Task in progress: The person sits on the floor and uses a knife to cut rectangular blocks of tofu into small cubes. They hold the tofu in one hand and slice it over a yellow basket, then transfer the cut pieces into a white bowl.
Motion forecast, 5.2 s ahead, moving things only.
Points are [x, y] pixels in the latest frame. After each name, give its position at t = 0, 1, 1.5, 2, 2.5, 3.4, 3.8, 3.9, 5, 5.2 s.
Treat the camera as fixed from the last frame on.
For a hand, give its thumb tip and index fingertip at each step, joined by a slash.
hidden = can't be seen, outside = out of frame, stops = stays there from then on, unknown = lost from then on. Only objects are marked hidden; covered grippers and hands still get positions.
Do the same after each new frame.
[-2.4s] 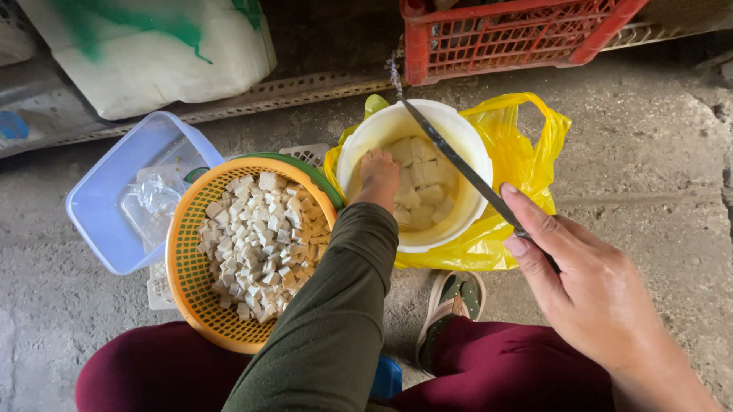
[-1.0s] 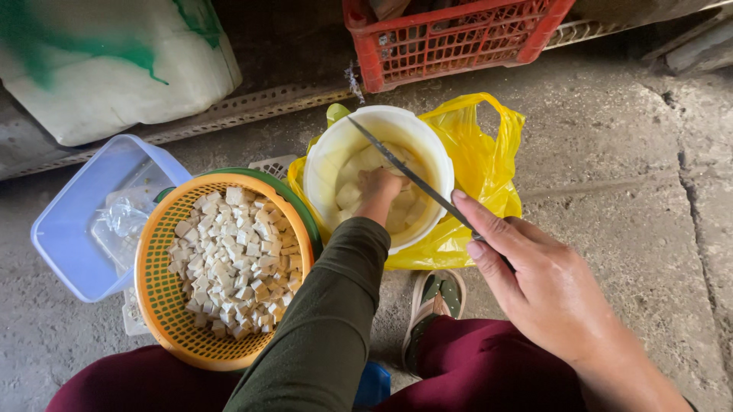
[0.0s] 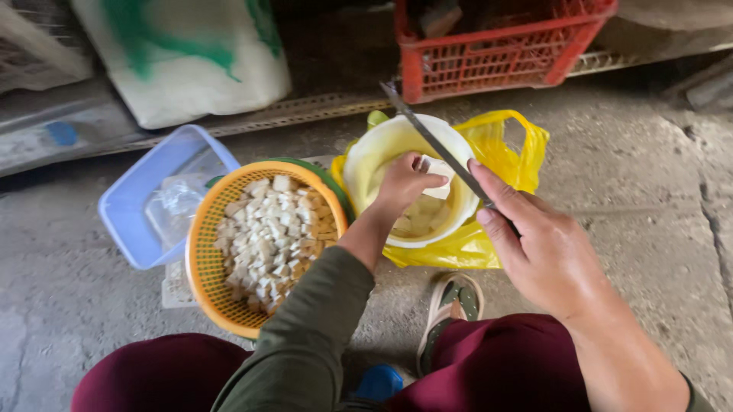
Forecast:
black-handled kitchen knife: [460, 171] [262, 227] [285, 246] [257, 283] [255, 279] [252, 289] [245, 289] [249, 286] [277, 284] [287, 261]
white tofu block: [436, 177] [273, 252] [258, 242] [250, 242] [247, 242] [240, 226] [250, 234] [250, 234] [245, 225] [246, 219]
left hand: [442, 180]/[429, 164] [271, 242]/[277, 223] [220, 219]/[253, 218] [205, 220]/[240, 215] [206, 219]/[237, 217] [196, 220]/[224, 207] [203, 222]/[235, 212] [204, 222]/[236, 213] [205, 220]/[235, 211] [237, 225]/[239, 207]
right hand: [480, 215]/[476, 164] [278, 275]/[286, 247] [298, 299]/[309, 259] [288, 333]/[272, 286] [283, 327]/[267, 279] [285, 340]/[264, 290] [277, 338]/[257, 289] [280, 336]/[260, 285] [313, 330]/[284, 279] [317, 305]/[298, 260]

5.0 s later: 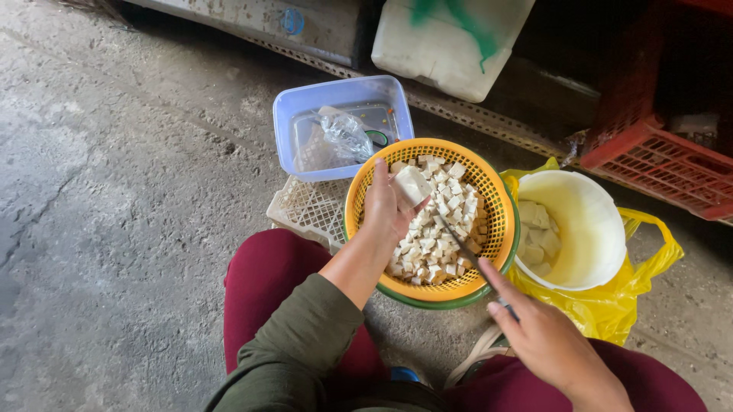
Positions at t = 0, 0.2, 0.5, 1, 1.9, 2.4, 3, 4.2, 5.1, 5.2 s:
black-handled kitchen knife: [468, 254] [488, 239] [472, 234] [469, 235] [460, 243] [462, 236] [461, 236] [450, 247] [494, 248] [499, 245]
white tofu block: [411, 187] [426, 184] [435, 195] [437, 193] [431, 200] [439, 193] [441, 194] [424, 190] [445, 224] [443, 224]
left hand: [384, 164]/[404, 170] [421, 184]/[420, 170] [436, 199]/[427, 177] [443, 199]/[437, 176] [434, 190]/[430, 184] [426, 191]/[431, 177] [429, 196]/[436, 175] [419, 183]/[420, 175] [436, 209]/[445, 210] [435, 209]/[448, 207]
right hand: [488, 309]/[481, 253] [498, 289]/[503, 244] [484, 283]/[485, 241] [478, 282]/[481, 239] [473, 291]/[472, 242] [476, 289]/[476, 241] [474, 287]/[474, 242] [467, 294]/[461, 244] [515, 296]/[504, 250] [522, 292]/[514, 248]

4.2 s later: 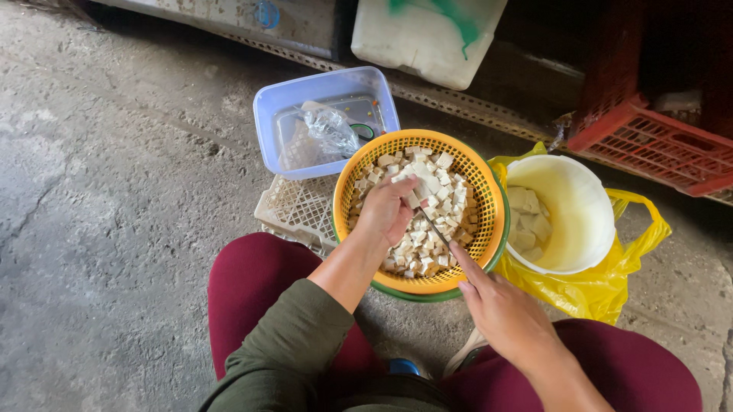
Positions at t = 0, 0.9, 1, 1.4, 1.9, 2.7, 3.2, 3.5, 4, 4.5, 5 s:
black-handled kitchen knife: [444, 241] [489, 240] [494, 237] [485, 243] [479, 241] [473, 232] [475, 233] [471, 238] [469, 237] [473, 234] [467, 242]
white tofu block: [417, 184] [439, 217] [437, 217] [437, 221] [434, 223] [432, 223] [426, 219] [424, 219] [425, 217] [432, 213] [416, 222]
left hand: [412, 177]/[412, 168] [429, 203]/[438, 203] [428, 203]/[441, 200] [435, 218]/[443, 206] [432, 219]/[439, 208] [433, 220]/[436, 209] [428, 224]/[434, 207] [429, 227]/[434, 208] [431, 231]/[437, 208] [432, 223]/[439, 201] [401, 161]/[431, 206]
right hand: [462, 288]/[455, 237] [511, 287]/[499, 241] [517, 283]/[509, 239] [519, 281]/[500, 243] [519, 280]/[494, 238] [510, 270]/[484, 231] [513, 265]/[493, 236] [509, 267]/[485, 233] [508, 268]/[482, 233] [503, 256]/[480, 227] [506, 271]/[479, 237]

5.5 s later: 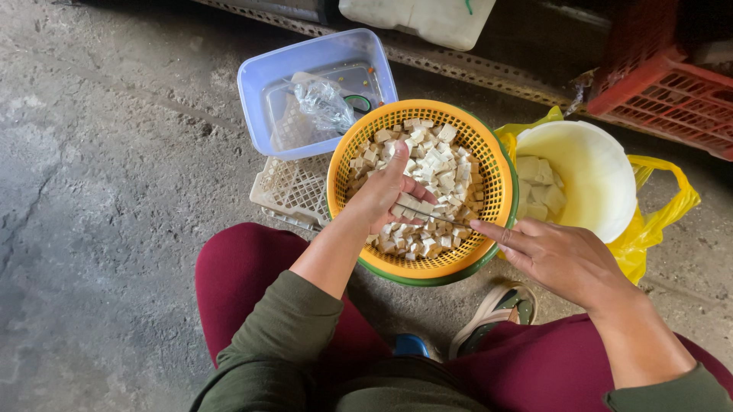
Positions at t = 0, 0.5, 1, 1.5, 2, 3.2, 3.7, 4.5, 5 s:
black-handled kitchen knife: [462, 224] [457, 220] [459, 217] [496, 198] [539, 213] [711, 211] outside [726, 219] [726, 215]
left hand: [399, 142]/[429, 197] [395, 142]/[426, 179] [388, 142]/[428, 179] [390, 144]/[409, 151] [443, 186]/[446, 153] [552, 199]/[566, 183] [471, 183]/[465, 175] [491, 187]/[479, 171] [499, 183]/[482, 177]
right hand: [506, 255]/[473, 220] [500, 250]/[467, 216] [496, 249]/[466, 217] [524, 235]/[503, 197] [568, 260]/[559, 214] [707, 262]/outside outside [731, 272]/outside [731, 270]/outside

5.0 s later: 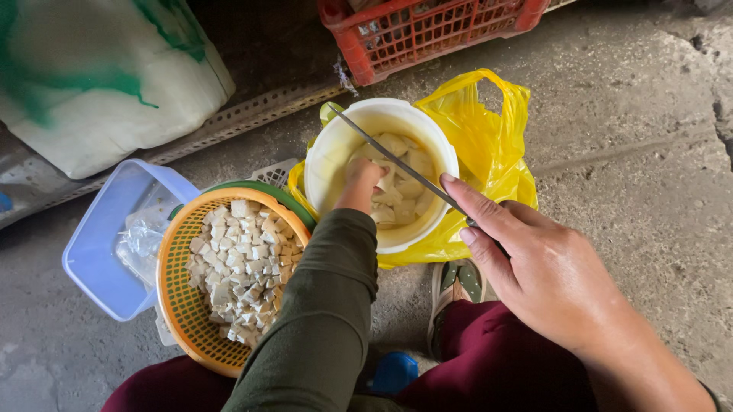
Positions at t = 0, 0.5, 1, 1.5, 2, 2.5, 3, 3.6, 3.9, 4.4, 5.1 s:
black-handled kitchen knife: [428, 185] [415, 190] [404, 196] [373, 184] [240, 278] [206, 293] [249, 322] [243, 319] [242, 318] [254, 313] [232, 325]
white tofu block: hidden hidden hidden [360, 173] [261, 282] [238, 304] [234, 278] [241, 266] [233, 270] [234, 264] [239, 256]
left hand: [391, 167]/[378, 168] [385, 162]/[365, 170] [399, 165]/[378, 162] [363, 168]/[368, 160] [240, 261]/[270, 243] [217, 281]/[250, 264] [189, 262]/[223, 251] [198, 253]/[231, 244] [184, 253]/[222, 243] [190, 251]/[223, 240] [192, 253]/[225, 235]
right hand: [469, 239]/[453, 180] [456, 243]/[438, 185] [445, 247]/[424, 189] [387, 246]/[399, 188] [271, 325]/[253, 258] [251, 332]/[216, 281] [282, 369]/[267, 320] [280, 367]/[253, 322] [276, 365]/[249, 317] [281, 353]/[260, 303] [274, 374]/[242, 325]

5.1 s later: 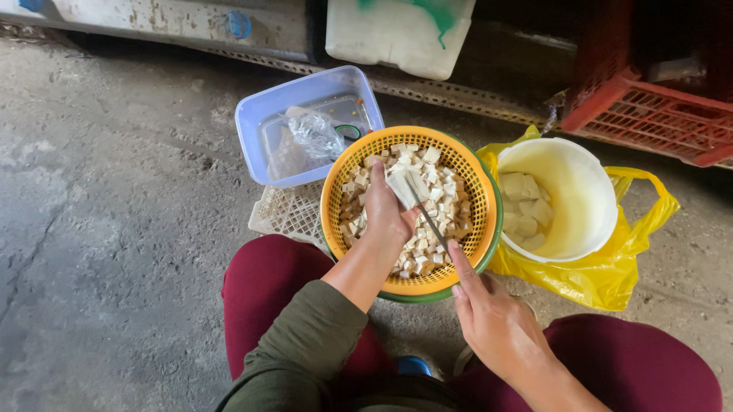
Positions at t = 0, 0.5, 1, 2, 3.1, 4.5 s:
black-handled kitchen knife: [439, 236] [432, 239] [425, 241] [455, 218] [447, 219] [438, 213]
white tofu block: [408, 188] [414, 193] [410, 193] [418, 187] [420, 185] [420, 179]
left hand: [376, 161]/[403, 165] [381, 166]/[408, 169] [377, 167]/[404, 170] [425, 184]/[420, 165] [423, 183]/[419, 169] [411, 184]/[415, 156]
right hand: [456, 294]/[456, 240] [446, 290]/[445, 236] [442, 289]/[435, 233] [470, 273]/[470, 223] [459, 270]/[457, 218] [457, 269]/[453, 214]

